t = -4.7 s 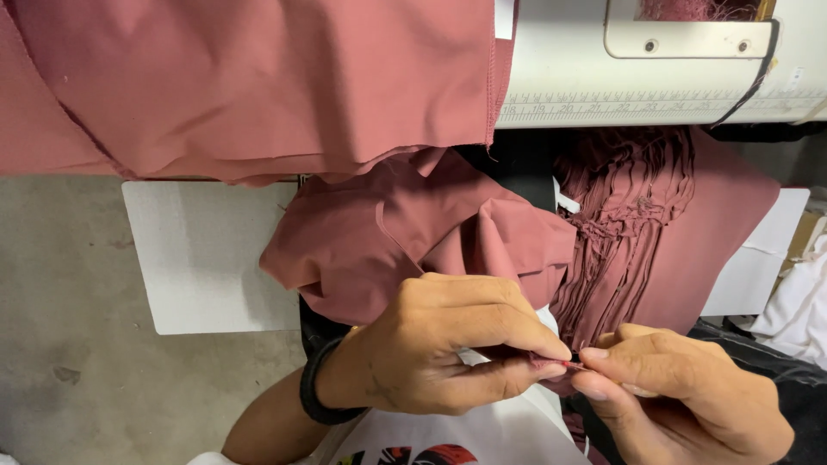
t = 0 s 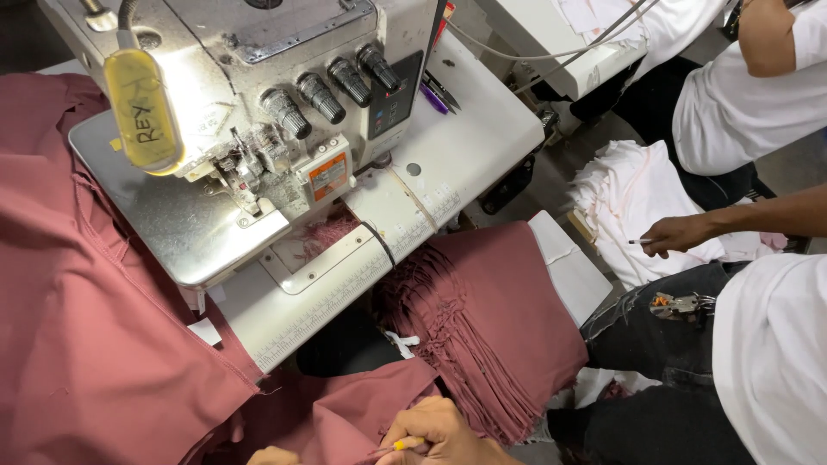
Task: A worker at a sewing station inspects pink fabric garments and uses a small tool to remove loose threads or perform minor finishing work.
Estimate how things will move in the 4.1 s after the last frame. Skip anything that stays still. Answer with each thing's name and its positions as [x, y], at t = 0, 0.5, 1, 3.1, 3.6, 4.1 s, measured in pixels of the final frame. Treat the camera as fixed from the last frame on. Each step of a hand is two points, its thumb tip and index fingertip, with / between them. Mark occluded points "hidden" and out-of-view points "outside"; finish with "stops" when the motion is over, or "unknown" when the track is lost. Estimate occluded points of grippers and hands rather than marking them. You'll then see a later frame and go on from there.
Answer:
pink fabric garment: [346, 416] [343, 414] [347, 416] [403, 388] [408, 391] [362, 411]
small yellow-handled seam ripper: [408, 443] [393, 452] [390, 458] hidden [422, 458] [430, 461]
right hand: [377, 460]/[388, 457] [370, 457]/[370, 463] outside/[369, 464] outside/[376, 434] [407, 461]/[405, 462] [418, 464]/[401, 464]

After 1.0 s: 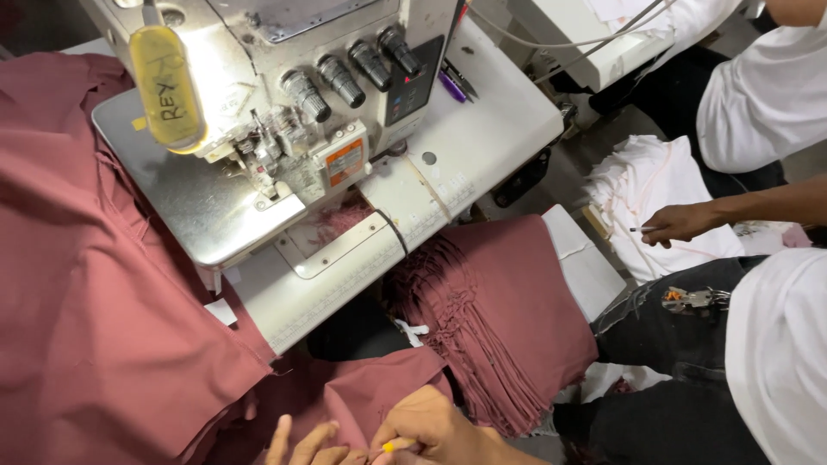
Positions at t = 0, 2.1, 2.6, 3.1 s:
pink fabric garment: [355, 403] [411, 377] [417, 380] [371, 398]
small yellow-handled seam ripper: [398, 446] hidden [429, 447] [437, 451]
right hand: [376, 457]/[376, 452] outside/[384, 421] [415, 449]/[412, 450] [425, 454]/[408, 453]

